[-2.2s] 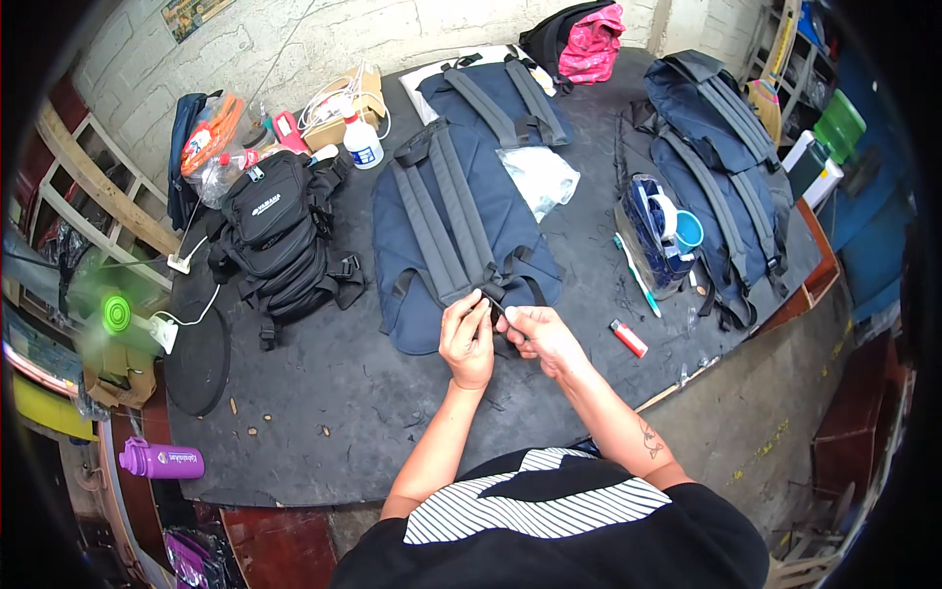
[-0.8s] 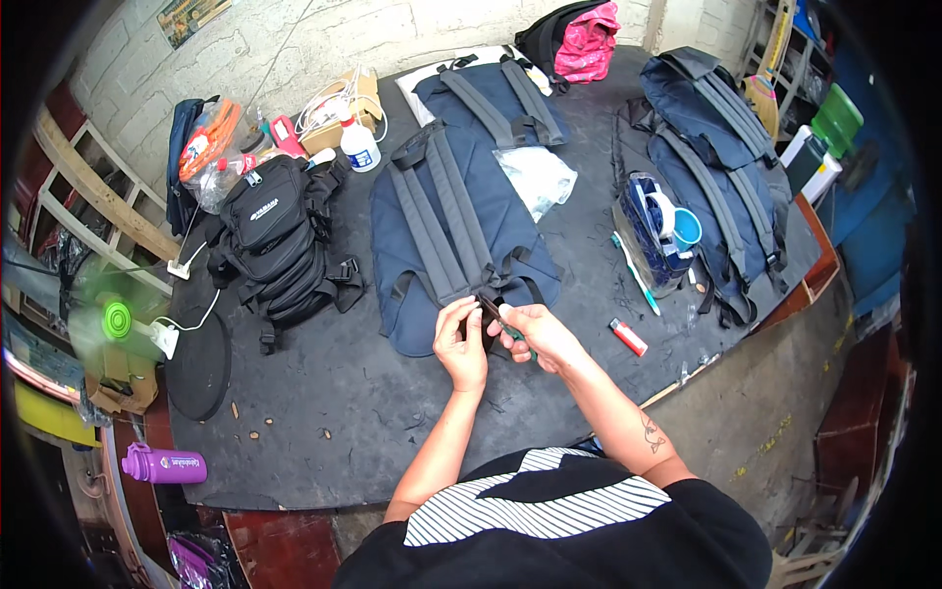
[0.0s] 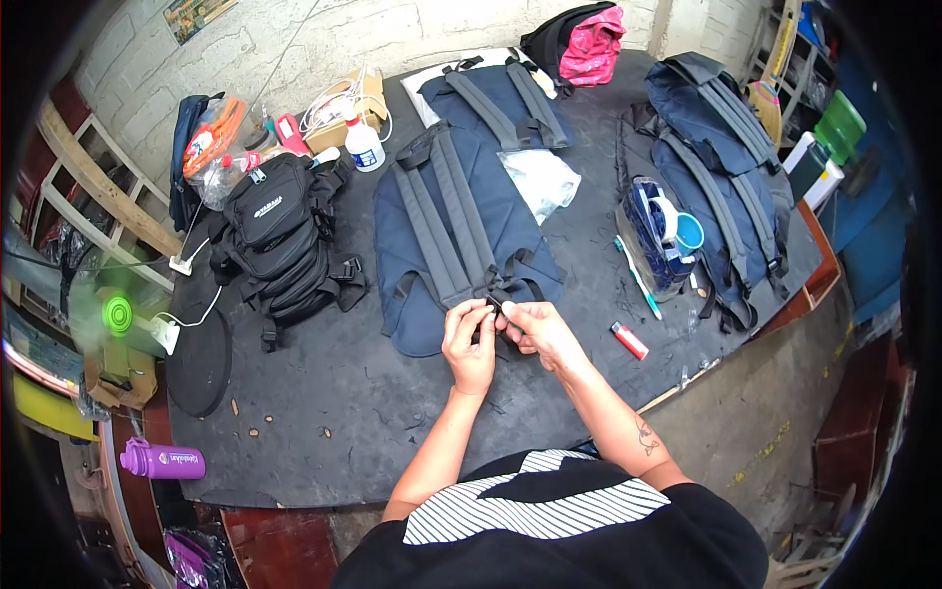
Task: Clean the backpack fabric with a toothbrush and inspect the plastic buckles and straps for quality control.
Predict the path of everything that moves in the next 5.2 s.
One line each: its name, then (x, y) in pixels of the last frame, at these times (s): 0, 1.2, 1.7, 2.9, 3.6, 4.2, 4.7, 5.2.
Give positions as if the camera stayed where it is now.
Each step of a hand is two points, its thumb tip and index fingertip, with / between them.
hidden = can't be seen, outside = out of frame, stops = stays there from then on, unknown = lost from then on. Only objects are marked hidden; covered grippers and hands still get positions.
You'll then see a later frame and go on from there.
green-handled thread snips: (500, 308) (515, 324) (508, 318) (504, 309) (513, 333) (518, 329) (507, 322) (507, 325)

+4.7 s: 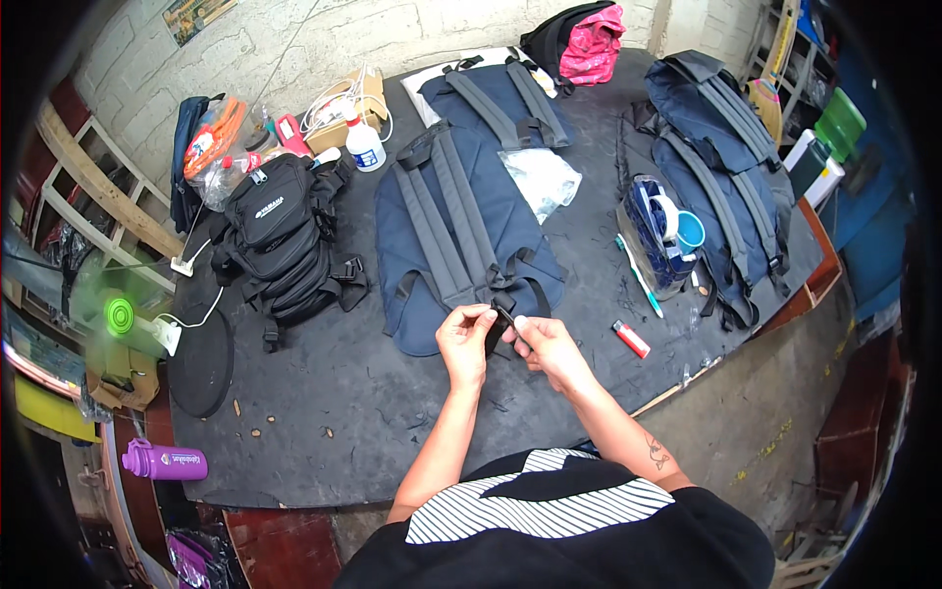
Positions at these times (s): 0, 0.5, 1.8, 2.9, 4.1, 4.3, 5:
green-handled thread snips: (509, 321) (509, 324) (510, 323) (505, 314) (535, 301) (561, 290) (543, 360)
left hand: (495, 312)/(490, 309) (487, 308)/(483, 307) (482, 305)/(480, 308) (494, 318)/(490, 320) (499, 326)/(498, 327) (486, 313)/(480, 312) (512, 468)/(498, 461)
right hand: (517, 317)/(509, 340) (516, 317)/(507, 339) (515, 311)/(508, 338) (508, 306)/(505, 329) (538, 290)/(526, 313) (566, 270)/(546, 293) (519, 381)/(529, 365)

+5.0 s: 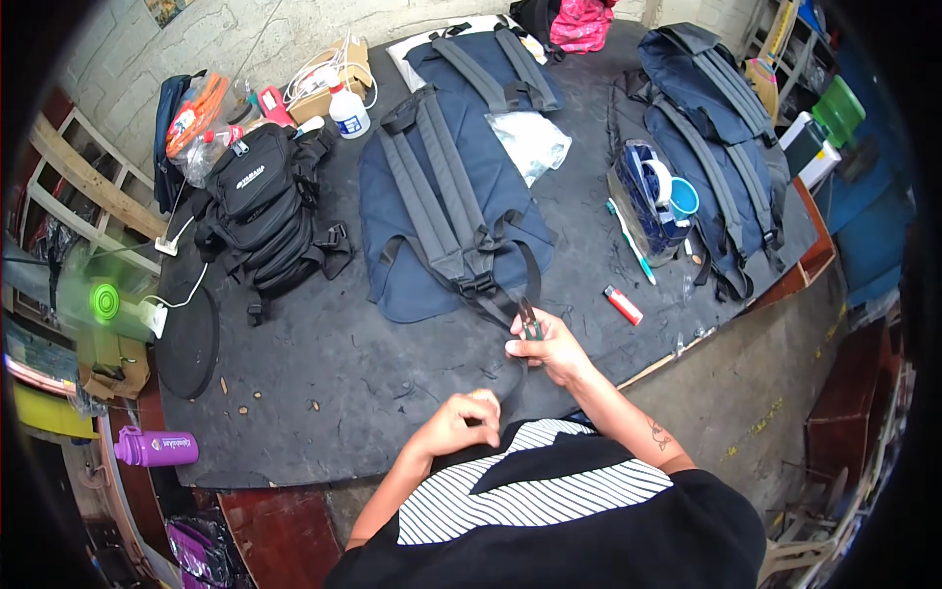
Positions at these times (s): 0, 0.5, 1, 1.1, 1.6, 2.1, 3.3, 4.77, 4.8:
green-handled thread snips: (531, 325) (542, 322) (557, 291) (550, 291) (529, 284) (521, 261) (540, 259) (572, 229) (573, 228)
left hand: (501, 438)/(487, 431) (461, 235)/(445, 235) (516, 299)/(522, 269) (511, 297)/(517, 265) (483, 261)/(485, 265) (505, 276)/(514, 277) (488, 276)/(498, 266) (507, 285)/(481, 297) (502, 285)/(479, 297)
right hand: (507, 347)/(517, 331) (511, 342)/(528, 328) (530, 294)/(533, 289) (528, 290)/(530, 285) (510, 317)/(509, 255) (515, 258)/(508, 250) (530, 237)/(528, 245) (533, 245)/(535, 226) (535, 244)/(536, 226)

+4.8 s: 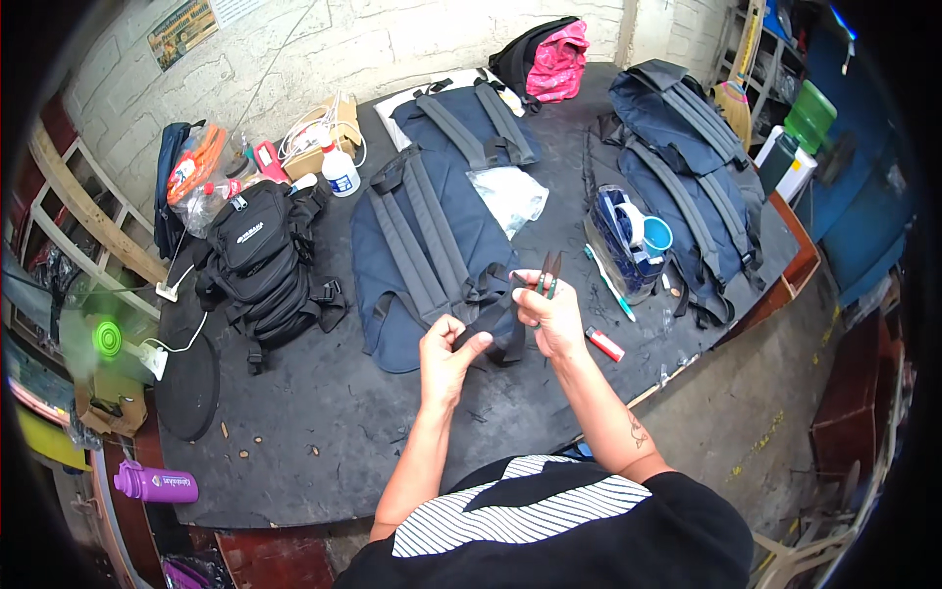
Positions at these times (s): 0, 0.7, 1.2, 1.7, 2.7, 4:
green-handled thread snips: (548, 277) (531, 289) (520, 288) (523, 283) (521, 306) (532, 316)
left hand: (485, 334)/(464, 347) (479, 322)/(483, 320) (483, 317)/(487, 316) (484, 320)/(485, 319) (481, 319)/(485, 315) (468, 415)/(468, 407)
right hand: (513, 295)/(514, 278) (498, 298)/(499, 301) (503, 286)/(501, 302) (509, 288)/(510, 287) (506, 312)/(511, 312) (521, 317)/(535, 308)

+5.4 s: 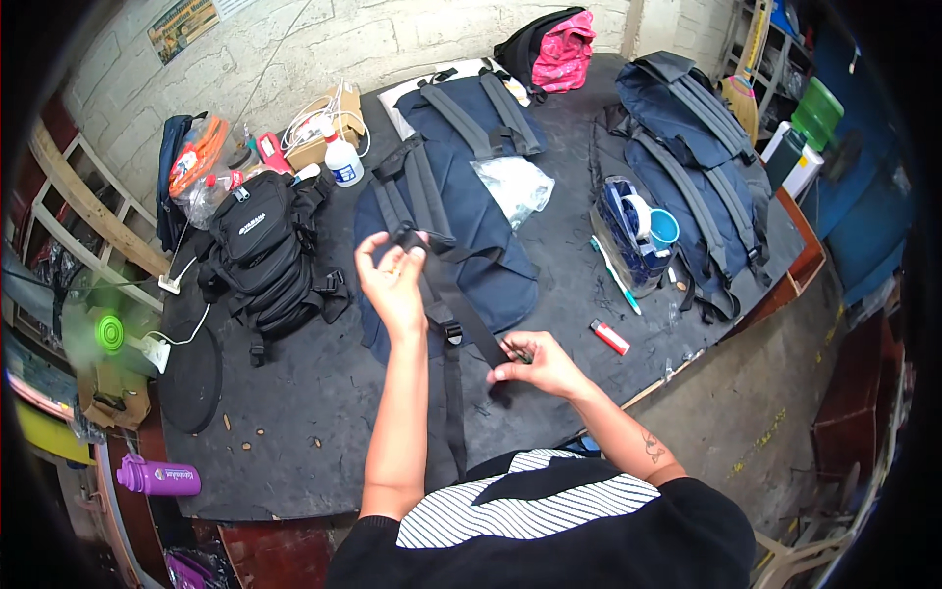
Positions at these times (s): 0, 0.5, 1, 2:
green-handled thread snips: (517, 353) (543, 271) (538, 296) (540, 283)
left hand: (419, 251)/(387, 236) (524, 333)/(504, 277) (511, 330)/(495, 271) (504, 318)/(497, 284)
right hand: (493, 375)/(500, 359) (514, 283)/(516, 278) (513, 296)/(515, 280) (506, 299)/(515, 281)

